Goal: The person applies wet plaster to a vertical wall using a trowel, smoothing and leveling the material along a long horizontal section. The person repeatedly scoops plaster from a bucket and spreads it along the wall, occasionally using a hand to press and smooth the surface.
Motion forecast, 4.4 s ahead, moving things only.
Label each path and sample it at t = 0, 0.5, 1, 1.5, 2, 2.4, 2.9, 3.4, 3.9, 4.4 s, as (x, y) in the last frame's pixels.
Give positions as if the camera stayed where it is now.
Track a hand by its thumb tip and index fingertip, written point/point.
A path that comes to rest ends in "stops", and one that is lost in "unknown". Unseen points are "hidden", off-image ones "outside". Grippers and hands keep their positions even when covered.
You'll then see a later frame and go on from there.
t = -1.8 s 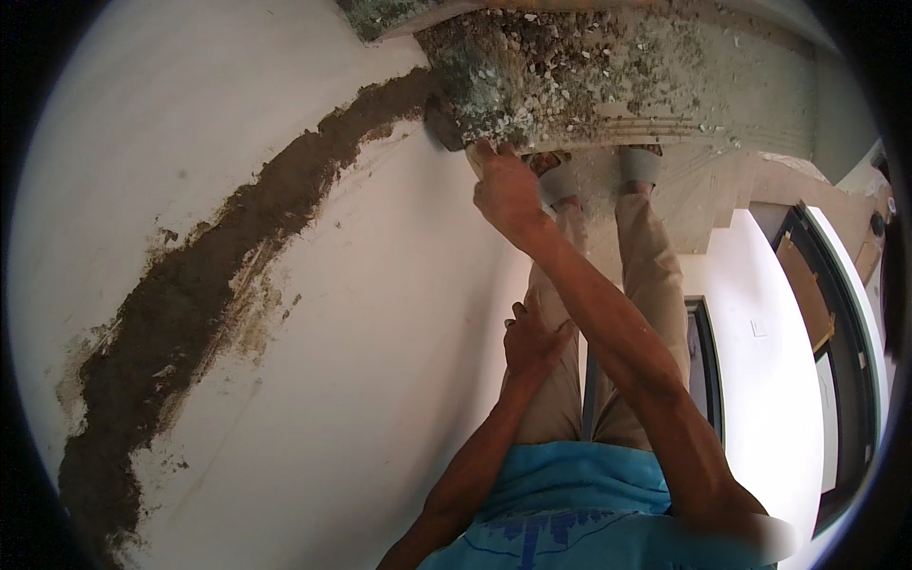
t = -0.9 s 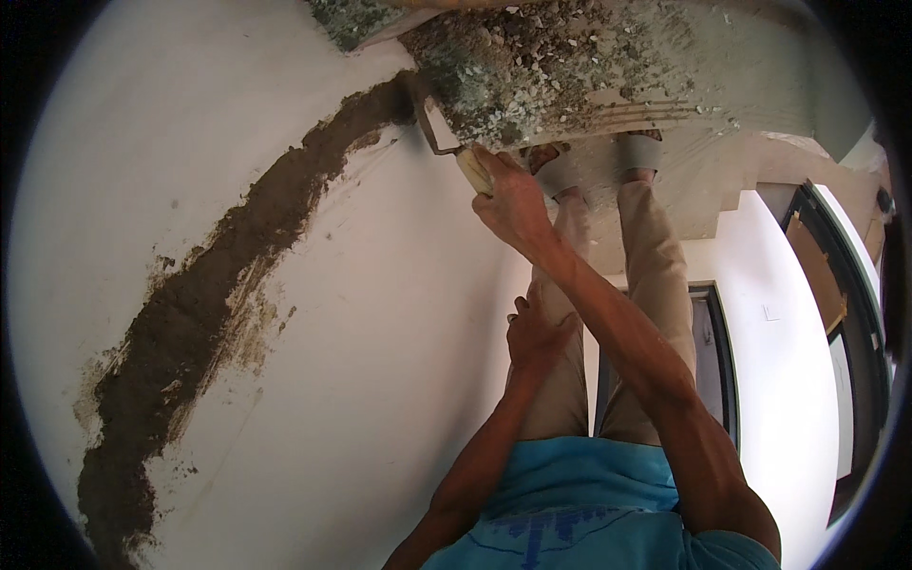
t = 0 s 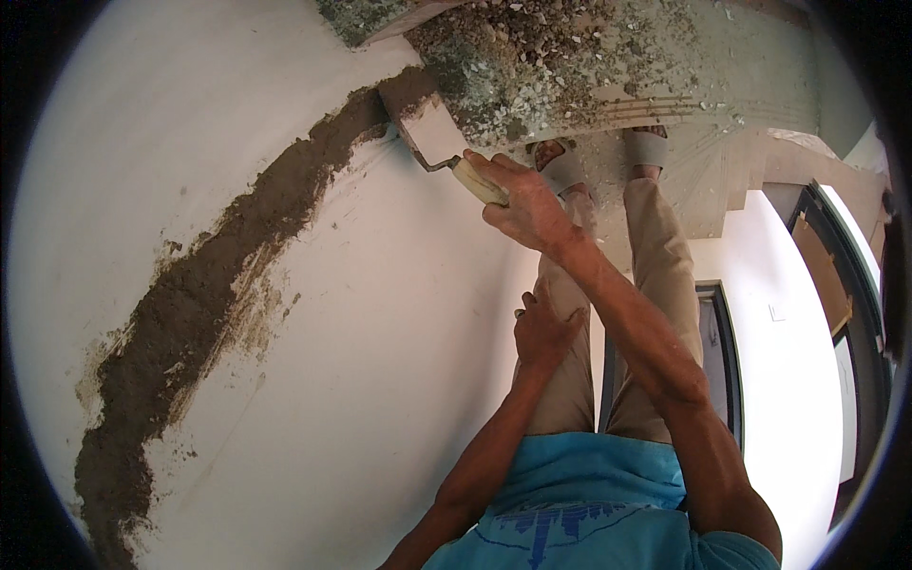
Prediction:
metal trowel with wooden handle: (413, 147) (400, 160) (402, 183) (391, 145) (389, 147) (393, 154) (385, 191) (369, 217) (380, 251) (374, 196)
right hand: (494, 207)/(471, 154) (481, 230)/(459, 169) (481, 266)/(458, 198) (468, 218)/(446, 155) (469, 220)/(448, 159) (482, 235)/(463, 165) (483, 279)/(462, 205) (480, 298)/(451, 226) (495, 322)/(460, 258) (477, 282)/(448, 210)

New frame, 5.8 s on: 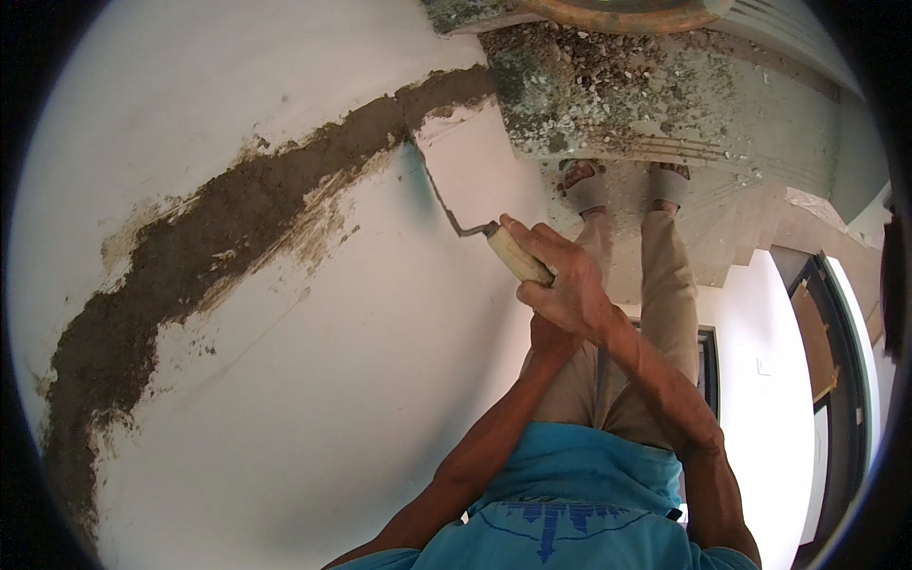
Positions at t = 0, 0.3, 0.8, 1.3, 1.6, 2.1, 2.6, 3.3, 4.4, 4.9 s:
metal trowel with wooden handle: (445, 208) (455, 196) (443, 163) (431, 180) (444, 166) (448, 178) (418, 203) (447, 156) (418, 189) (441, 161)
right hand: (531, 285)/(508, 217) (543, 289)/(520, 215) (531, 248)/(509, 178) (521, 273)/(497, 202) (536, 262)/(516, 190) (520, 284)/(515, 207) (505, 306)/(492, 233) (510, 253)/(504, 190) (497, 291)/(492, 214) (512, 255)/(507, 187)

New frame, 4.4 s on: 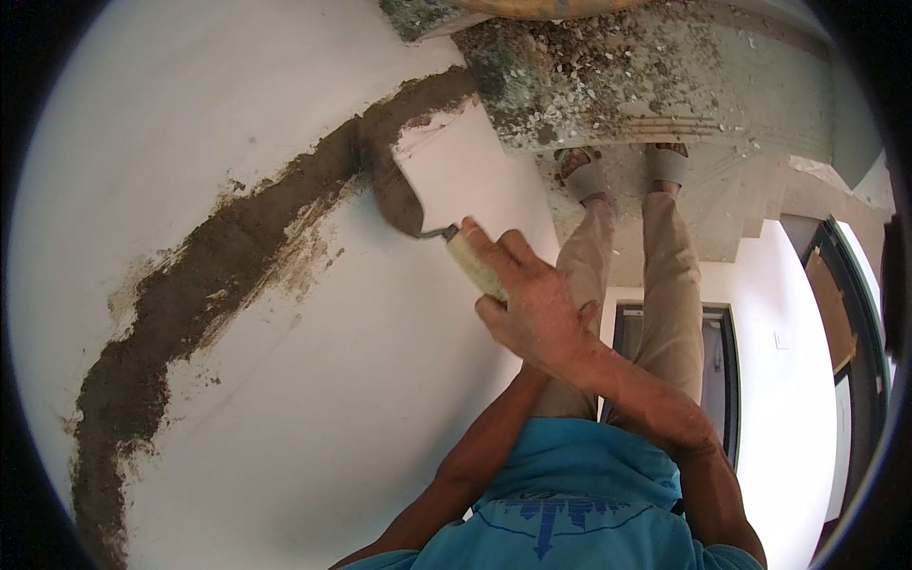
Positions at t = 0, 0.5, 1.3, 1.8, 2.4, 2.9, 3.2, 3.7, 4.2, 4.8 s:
metal trowel with wooden handle: (400, 202) (422, 171) (437, 133) (417, 162) (405, 176) (387, 210) (348, 294) (349, 278) (357, 282) (310, 365)
left hand: (597, 309)/(560, 267) (594, 313)/(564, 271) (583, 314)/(557, 285) (590, 310)/(557, 269) (591, 308)/(559, 269) (592, 302)/(559, 270) (596, 301)/(561, 269) (583, 299)/(558, 273) (567, 304)/(548, 280) (559, 310)/(541, 286)
right hand: (490, 294)/(476, 219) (504, 257)/(490, 189) (502, 201)/(493, 148) (489, 244)/(479, 184) (486, 259)/(472, 197) (477, 299)/(459, 232) (468, 362)/(435, 305) (470, 356)/(434, 286) (480, 373)/(451, 295) (449, 439)/(400, 381)

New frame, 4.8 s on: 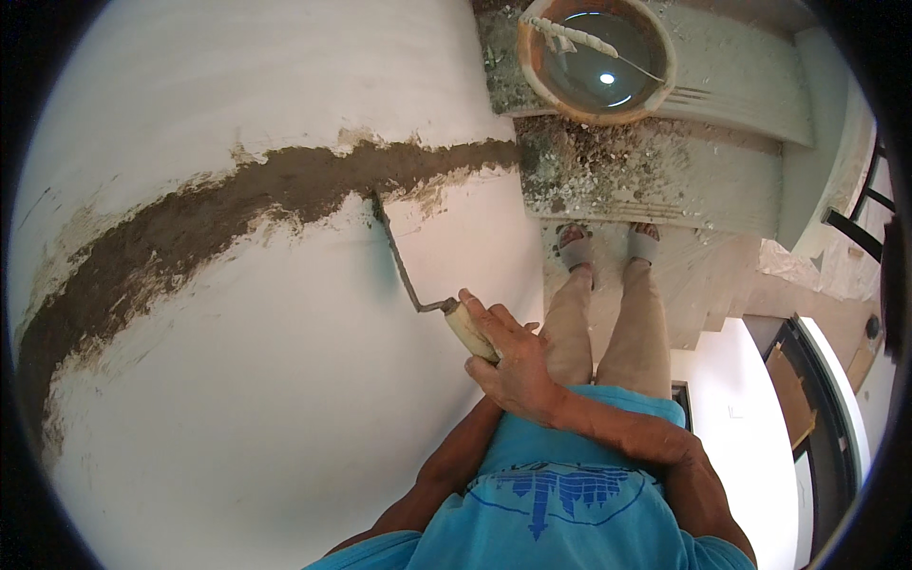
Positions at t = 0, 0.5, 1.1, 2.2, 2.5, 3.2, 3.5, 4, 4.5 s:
metal trowel with wooden handle: (403, 271) (434, 245) (392, 264) (396, 255) (341, 291) (332, 230) (329, 223) (306, 220) (297, 207)
left hand: (549, 328)/(536, 313) (547, 328)/(535, 313) (547, 323)/(535, 309) (541, 316)/(531, 301) (539, 312)/(528, 297) (537, 328)/(526, 300) (467, 444)/(445, 405) outside outside
right hand: (485, 356)/(471, 291) (493, 338)/(486, 275) (486, 371)/(465, 290) (484, 371)/(465, 291) (455, 411)/(417, 323) (473, 367)/(426, 262) (480, 323)/(416, 241) (441, 269)/(391, 206) (417, 244)/(399, 207)

